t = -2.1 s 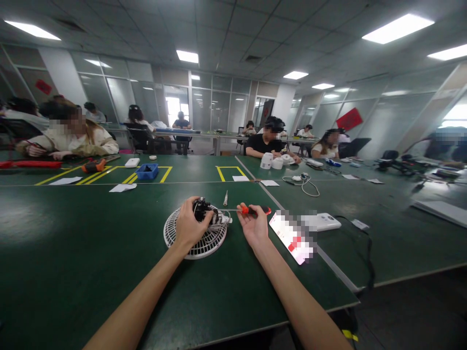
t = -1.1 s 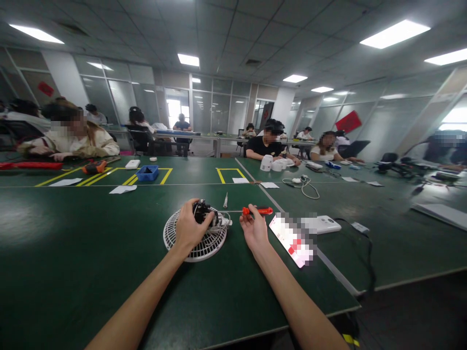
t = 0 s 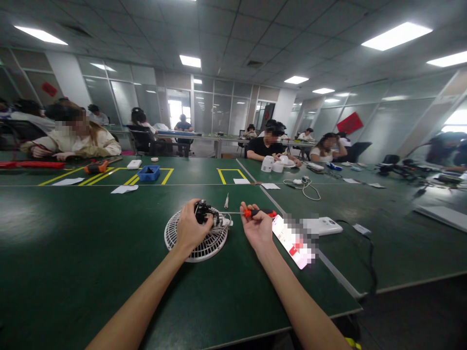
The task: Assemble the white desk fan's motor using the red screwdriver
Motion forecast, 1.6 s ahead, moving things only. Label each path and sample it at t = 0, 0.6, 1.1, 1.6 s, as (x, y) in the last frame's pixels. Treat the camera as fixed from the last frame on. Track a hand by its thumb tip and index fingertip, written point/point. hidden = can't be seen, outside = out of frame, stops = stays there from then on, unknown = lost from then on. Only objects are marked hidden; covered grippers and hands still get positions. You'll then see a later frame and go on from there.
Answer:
right hand: (252, 218)/(257, 207) (248, 205)/(253, 208) (247, 210)/(254, 209) (251, 203)/(252, 210)

